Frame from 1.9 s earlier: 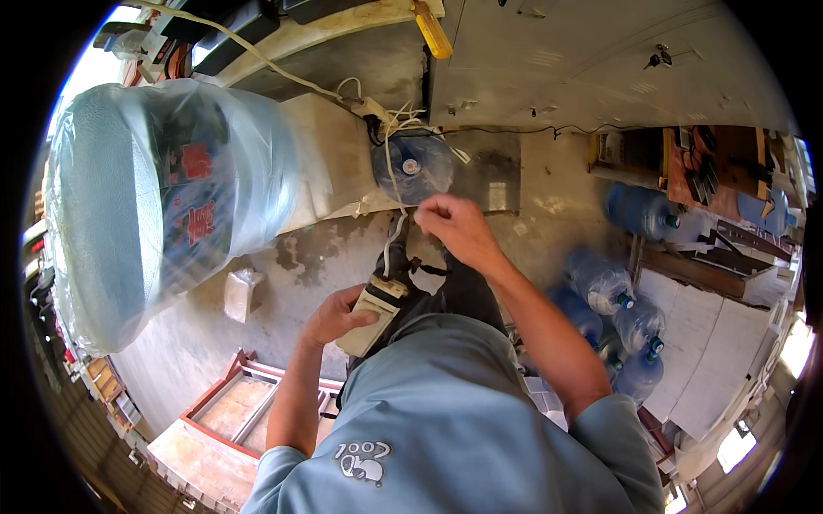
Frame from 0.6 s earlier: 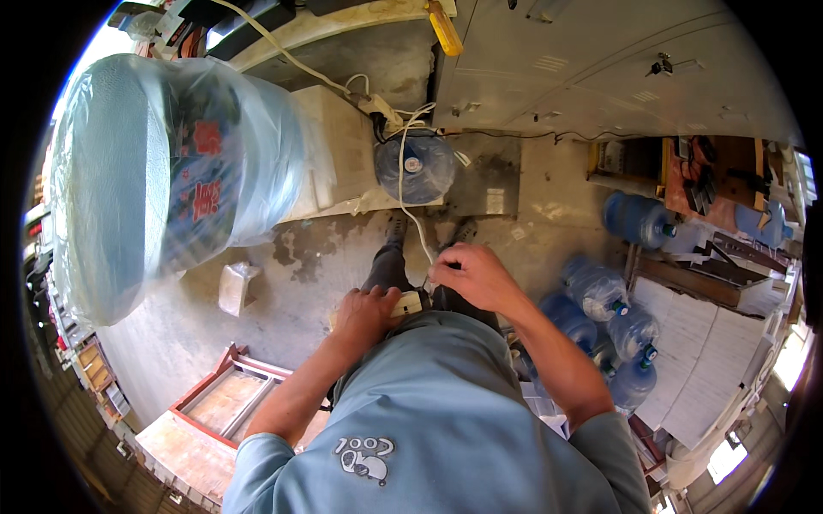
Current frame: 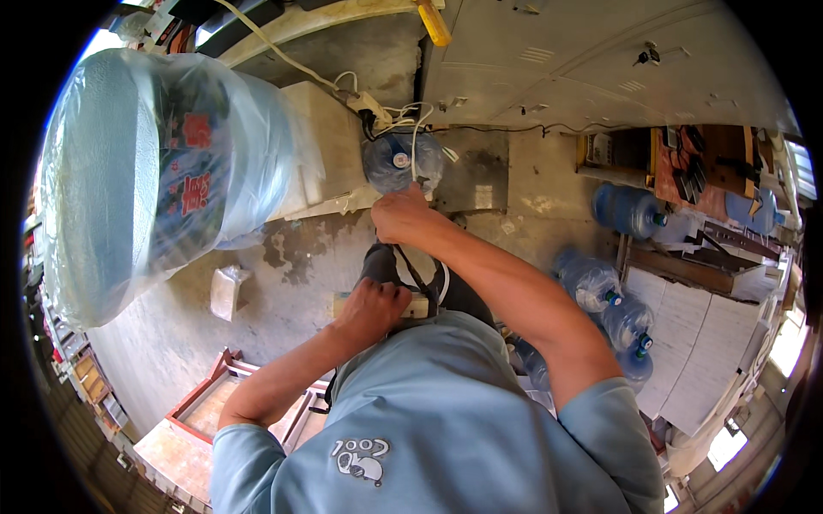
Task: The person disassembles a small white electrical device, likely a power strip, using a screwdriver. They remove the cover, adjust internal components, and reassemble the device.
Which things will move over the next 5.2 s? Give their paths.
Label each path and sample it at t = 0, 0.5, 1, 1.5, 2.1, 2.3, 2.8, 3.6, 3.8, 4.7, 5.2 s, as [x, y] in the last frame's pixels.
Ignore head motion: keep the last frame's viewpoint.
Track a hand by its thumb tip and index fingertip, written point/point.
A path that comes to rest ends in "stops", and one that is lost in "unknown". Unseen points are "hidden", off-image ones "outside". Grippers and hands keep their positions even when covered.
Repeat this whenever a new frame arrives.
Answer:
white power strip: [390, 306] [399, 304] [393, 304] [396, 309] [408, 313] [415, 314] [386, 312] [324, 295] [321, 294] [355, 294] [380, 273]
strip of black electrical tape: [413, 271] [419, 262] [416, 241] [407, 257] [389, 235] [410, 244] [414, 290] [346, 243] [348, 242] [423, 263] [438, 269]
left hand: [397, 319]/[397, 298] [410, 320]/[399, 299] [402, 320]/[387, 301] [407, 326]/[392, 305] [418, 328]/[407, 308] [429, 337]/[413, 314] [397, 320]/[400, 298] [295, 264]/[338, 284] [294, 259]/[330, 283] [349, 268]/[371, 277] [390, 286]/[365, 278]
right hand: [392, 230]/[392, 224] [371, 195]/[374, 194] [435, 222]/[422, 238] [395, 206]/[396, 201] [358, 199]/[360, 198] [370, 184]/[373, 178] [431, 176]/[429, 186] [367, 256]/[362, 229] [368, 255]/[368, 241] [470, 284]/[475, 289] [467, 281]/[470, 288]

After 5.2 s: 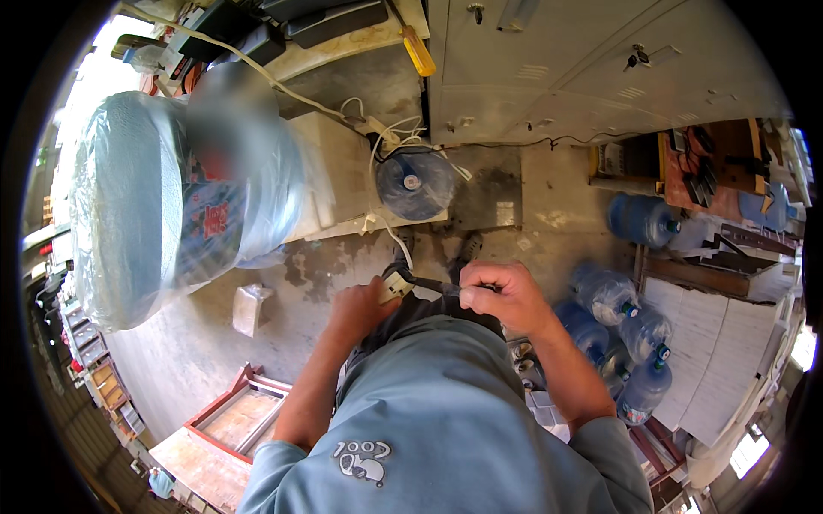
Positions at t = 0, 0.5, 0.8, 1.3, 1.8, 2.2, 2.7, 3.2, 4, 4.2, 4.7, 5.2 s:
white power strip: [390, 290] [404, 306] [407, 310] [427, 312] [387, 301] [378, 295] [382, 297] [365, 290] [384, 295] [389, 280] stops
strip of black electrical tape: [435, 285] [408, 253] [396, 227] [350, 196] [445, 252] [412, 254] [433, 264] [489, 240] [415, 138] [344, 127] [139, 129] [363, 87]
small white power strip cover: hidden hidden hidden hidden [404, 267] [388, 255] [398, 261] [373, 252] [393, 262] [398, 258] stops
left hand: [399, 302]/[375, 295] [398, 310]/[394, 300] [401, 311]/[401, 301] [433, 322]/[418, 303] [396, 293]/[401, 289] [376, 275]/[397, 282] [392, 289]/[399, 279] [374, 280]/[373, 272] [392, 288]/[390, 278] [396, 284]/[393, 275] [398, 276]/[394, 266] [398, 277]/[397, 271]
right hand: [462, 296]/[466, 302] [404, 198]/[412, 214] [373, 170]/[387, 168] [321, 256]/[323, 247] [466, 226]/[457, 224] [424, 261]/[409, 245] [449, 266]/[449, 270] [495, 249]/[496, 250] [430, 155]/[431, 145] [367, 139]/[371, 126] [144, 109]/[160, 105] [360, 68]/[361, 64]

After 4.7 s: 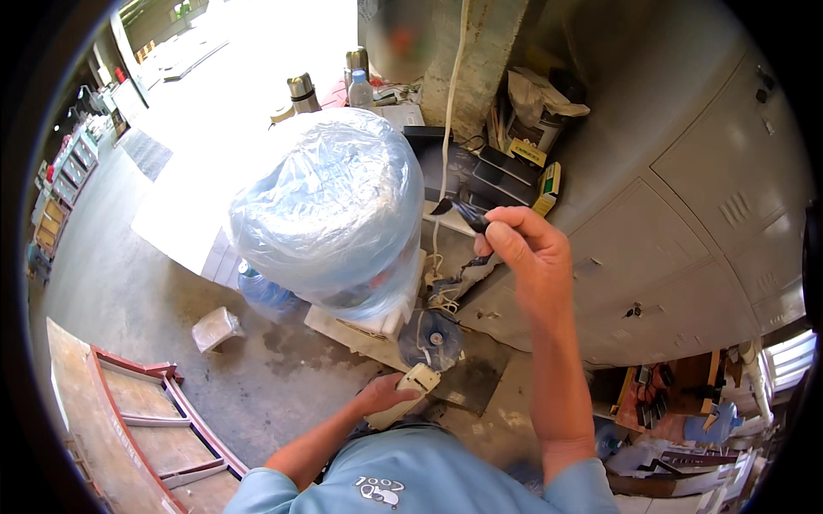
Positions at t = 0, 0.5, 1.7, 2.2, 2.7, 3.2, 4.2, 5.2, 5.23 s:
white power strip: [406, 392] [407, 394] [406, 385] [407, 384] [403, 391] [388, 406] [384, 418] [406, 391] [405, 390]
strip of black electrical tape: [468, 220] [491, 268] [496, 258] [478, 286] [458, 333] [445, 338] [439, 348] [451, 350] [451, 350]
small white power strip cover: [423, 378] [423, 379] [419, 378] [418, 378] [415, 382] [404, 393] [399, 411] [425, 368] [425, 368]
left hand: [417, 394]/[411, 387] [415, 395]/[411, 391] [408, 392]/[404, 389] [410, 392]/[405, 389] [405, 397]/[404, 392] [397, 406]/[391, 405] [392, 419]/[382, 417] [414, 389]/[417, 386] [414, 388]/[418, 385]
right hand: [496, 228]/[484, 225] [498, 258]/[496, 254] [498, 259]/[495, 261] [490, 277]/[484, 278] [462, 334]/[464, 328] [447, 347]/[453, 341] [438, 349]/[439, 350] [527, 266]/[510, 268] [527, 263]/[511, 264]

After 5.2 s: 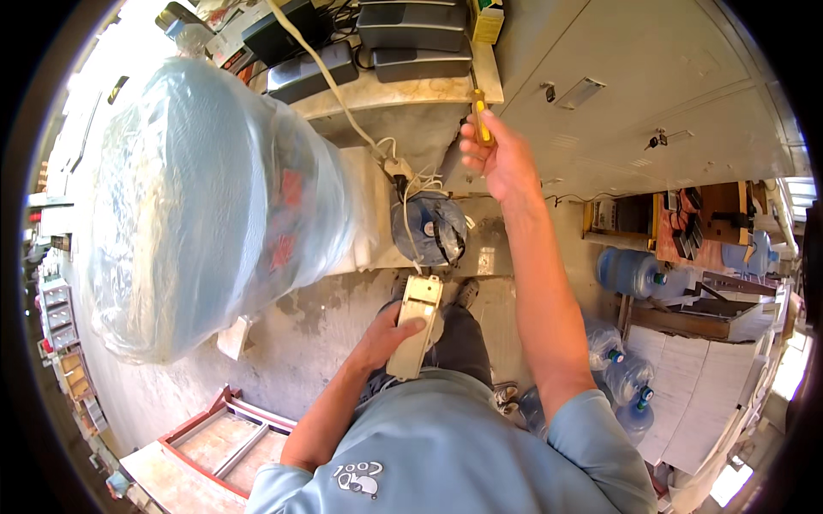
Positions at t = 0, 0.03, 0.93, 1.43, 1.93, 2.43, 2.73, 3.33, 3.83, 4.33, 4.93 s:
white power strip: [414, 326] [413, 326] [439, 324] [428, 341] [422, 338] [422, 335] [429, 336] [435, 324] [432, 333] [419, 333] [421, 334]
yellow-handled screwdriver: [480, 105] [481, 104] [571, 349] [553, 364] [531, 368] [524, 366] [526, 377] [536, 347] [539, 366] [525, 361] [511, 341]
small white power strip cover: [423, 289] [423, 289] [449, 287] [435, 308] [429, 302] [430, 298] [438, 300] [444, 301] [444, 301] [427, 296] [429, 299]
left hand: [422, 322]/[425, 312] [421, 321]/[425, 311] [437, 316]/[440, 308] [437, 341]/[426, 322] [422, 330]/[432, 322] [425, 328]/[433, 319] [438, 336]/[433, 320] [444, 335]/[426, 321] [442, 335]/[428, 323] [425, 328]/[426, 317] [428, 331]/[430, 322]
right hand: [492, 114]/[470, 123] [490, 110]/[469, 119] [586, 362]/[582, 351] [580, 370]/[573, 357] [548, 375]/[553, 358] [540, 371]/[549, 354] [542, 374]/[554, 353] [551, 353]/[550, 357] [545, 372]/[554, 349] [528, 359]/[548, 337] [523, 342]/[540, 318]

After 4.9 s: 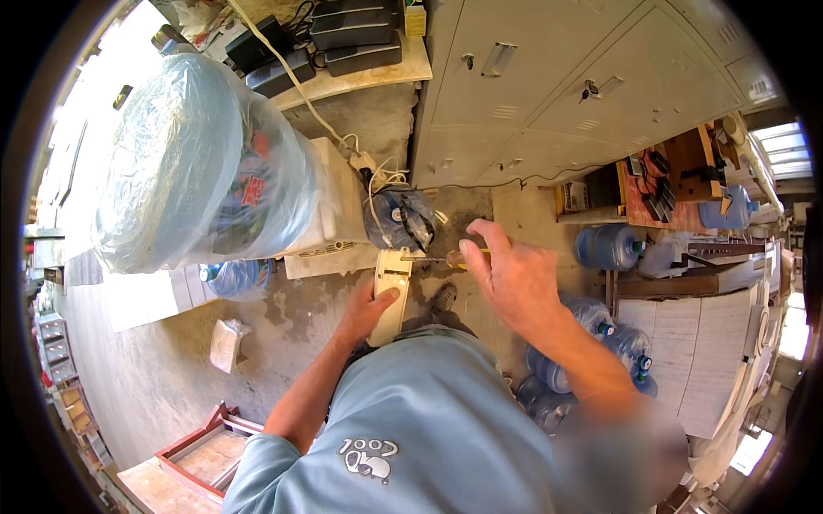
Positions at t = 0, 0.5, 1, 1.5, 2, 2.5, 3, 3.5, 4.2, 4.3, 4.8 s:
yellow-handled screwdriver: [454, 260] [447, 259] [450, 253] [447, 249] [453, 249] [452, 245] [454, 241] [466, 241] [487, 242] [487, 247] [474, 248]
right hand: [471, 267]/[484, 243] [453, 263]/[474, 234] [460, 255]/[474, 228] [453, 251]/[469, 224] [454, 237]/[475, 216] [462, 232]/[479, 204] [471, 242]/[487, 220] [480, 234]/[493, 214] [512, 240]/[521, 226] [511, 242]/[520, 230] [488, 257]/[504, 230]

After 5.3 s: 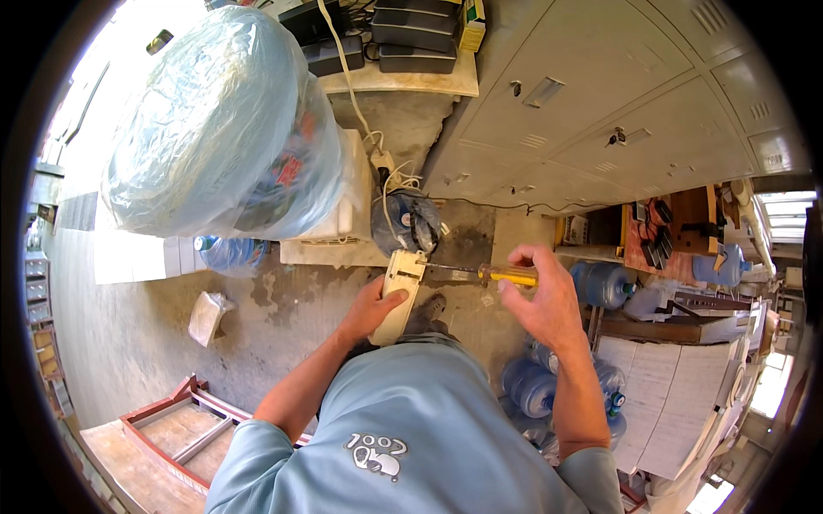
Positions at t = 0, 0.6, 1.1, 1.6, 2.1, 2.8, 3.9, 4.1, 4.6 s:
yellow-handled screwdriver: [487, 272] [489, 263] [486, 262] [483, 259] [485, 255] [497, 260] [452, 250] [455, 250] [496, 249]
small white power strip cover: [409, 262] [410, 263] [408, 264] [407, 263] [409, 261] [413, 263] [419, 267] [421, 266] [457, 240]
right hand: [500, 277]/[518, 255] [501, 271]/[517, 249] [499, 264]/[516, 247] [495, 260]/[514, 241] [502, 248]/[518, 238] [516, 256]/[522, 249] [435, 257]/[437, 252] [437, 257]/[438, 252] [475, 237]/[475, 237]

